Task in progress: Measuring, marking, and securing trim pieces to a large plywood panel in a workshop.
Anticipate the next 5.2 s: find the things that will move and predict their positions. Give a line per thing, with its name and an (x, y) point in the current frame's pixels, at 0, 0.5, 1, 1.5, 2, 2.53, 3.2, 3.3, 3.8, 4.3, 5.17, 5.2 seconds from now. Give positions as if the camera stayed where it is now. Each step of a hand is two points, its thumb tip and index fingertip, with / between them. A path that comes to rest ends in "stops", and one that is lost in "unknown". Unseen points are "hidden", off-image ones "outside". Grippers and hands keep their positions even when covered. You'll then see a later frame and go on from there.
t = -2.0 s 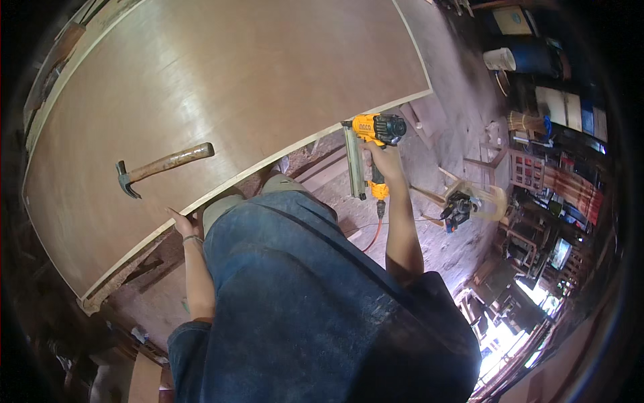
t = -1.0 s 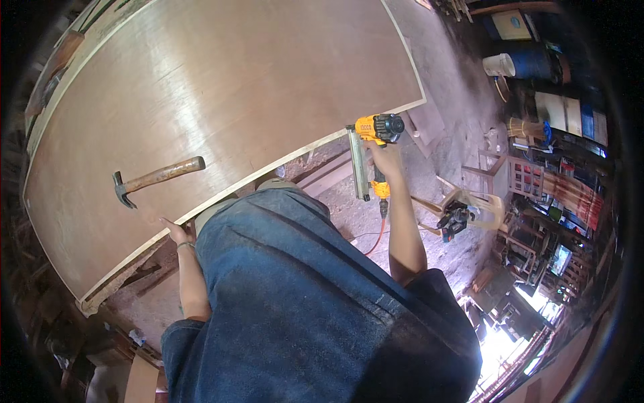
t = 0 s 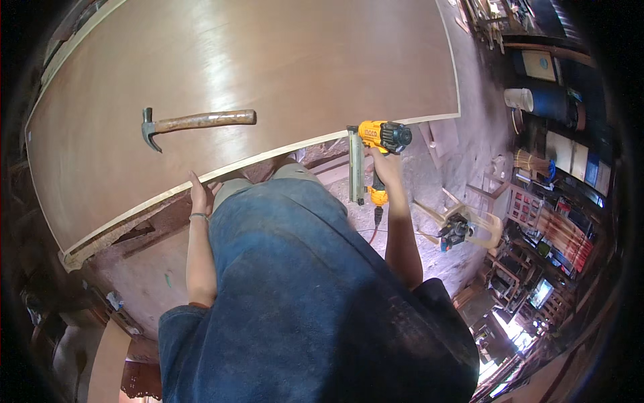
yellow and black pneumatic nail gun: (375, 152) (375, 155) (343, 158) (365, 170) (386, 197) (421, 186) (468, 143) (467, 137) (462, 134) (473, 128) (464, 134) (462, 134)
left hand: (190, 170)/(202, 172) (197, 167)/(213, 170) (201, 167)/(216, 172) (200, 167)/(217, 171) (184, 173)/(196, 169) (176, 178)/(191, 167) (282, 127)/(286, 125) (287, 125)/(293, 123) (289, 129)/(293, 127) (292, 128)/(295, 129) (301, 125)/(302, 133) (301, 125)/(302, 134)
right hand: (371, 149)/(370, 148) (367, 150)/(370, 148) (336, 157)/(339, 159) (355, 167)/(360, 160) (381, 193)/(380, 188) (418, 183)/(417, 182) (465, 139)/(463, 139) (465, 136)/(462, 138) (461, 131)/(457, 130) (471, 125)/(468, 126) (463, 131)/(459, 132) (462, 132)/(457, 132)

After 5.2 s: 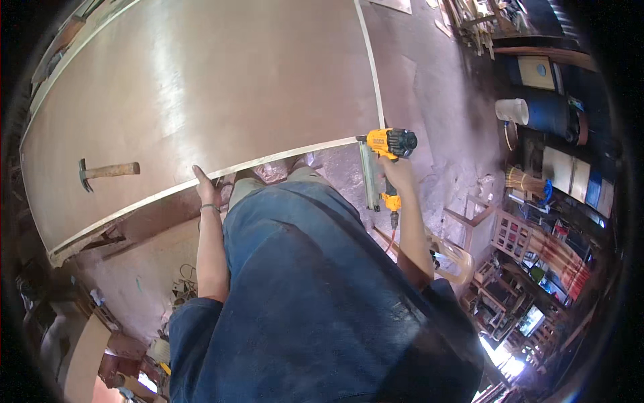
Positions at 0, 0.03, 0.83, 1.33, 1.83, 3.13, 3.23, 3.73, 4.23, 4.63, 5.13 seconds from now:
yellow and black pneumatic nail gun: (385, 158) (382, 159) (358, 163) (348, 161) (342, 161) (318, 162) (331, 163) (379, 197) (374, 130) (324, 92) (327, 99)
claw hammer with wooden handle: (108, 171) (108, 171) (108, 171) (108, 171) (108, 171) (108, 171) (108, 171) (108, 171) (108, 171) (119, 176) (273, 160)
left hand: (192, 166)/(207, 169) (192, 166)/(207, 170) (197, 167)/(215, 168) (202, 167)/(218, 167) (199, 167)/(218, 167) (206, 168)/(221, 166) (206, 168)/(222, 166) (210, 169)/(221, 167) (149, 172)/(158, 183) (130, 161)/(135, 166) (230, 247)/(262, 218)
right hand: (382, 155)/(380, 155) (379, 156)/(377, 156) (357, 160)/(355, 162) (345, 161)/(345, 160) (340, 160)/(343, 160) (321, 162)/(325, 153) (333, 167)/(336, 160) (373, 203)/(373, 197) (366, 135)/(374, 122) (319, 102)/(328, 82) (298, 133)/(255, 143)

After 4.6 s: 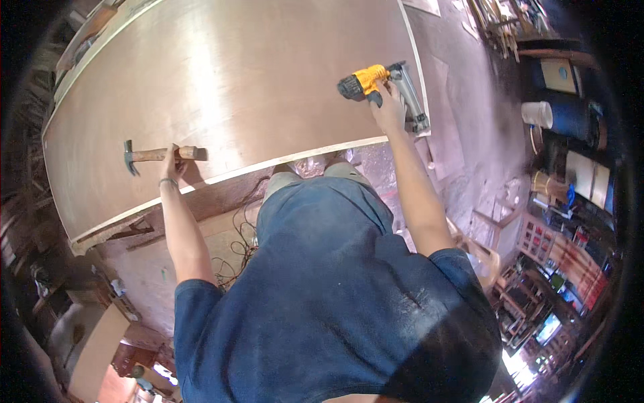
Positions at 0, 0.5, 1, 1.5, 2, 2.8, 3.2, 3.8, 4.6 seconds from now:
claw hammer with wooden handle: (162, 155) (411, 139) (446, 187) (370, 164) (365, 155) (360, 170) (320, 121) (279, 143) hidden
left hand: (173, 142)/(178, 149) (307, 227)/(334, 203) (354, 174)/(356, 182) (296, 142)/(300, 149) (292, 142)/(298, 147) (323, 171)/(318, 172) (251, 178)/(252, 179) (243, 236)/(250, 234) (135, 340)/(131, 338)
right hand: (375, 100)/(385, 82) (371, 125)/(327, 130) (445, 171)/(438, 168) (357, 158)/(364, 157) (354, 160)/(360, 160) (351, 165)/(364, 137) (340, 128)/(341, 108) (271, 127)/(265, 121) (163, 214)/(161, 213)

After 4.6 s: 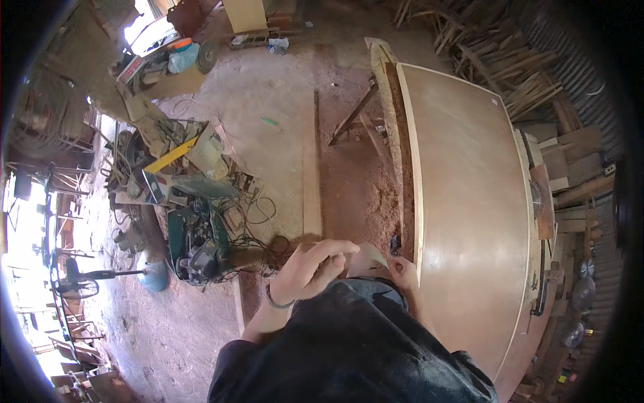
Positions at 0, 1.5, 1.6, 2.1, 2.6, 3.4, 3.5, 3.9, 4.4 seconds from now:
left hand: (348, 261)/(353, 250) outside outside outside outside (372, 21)/(371, 23) (372, 19)/(369, 21) (369, 18)/(364, 20) (380, 17)/(377, 17)
right hand: (392, 264)/(392, 259) (361, 91)/(363, 95) (360, 83)/(361, 86) (365, 52)/(364, 55) (388, 15)/(390, 19) outside outside outside outside

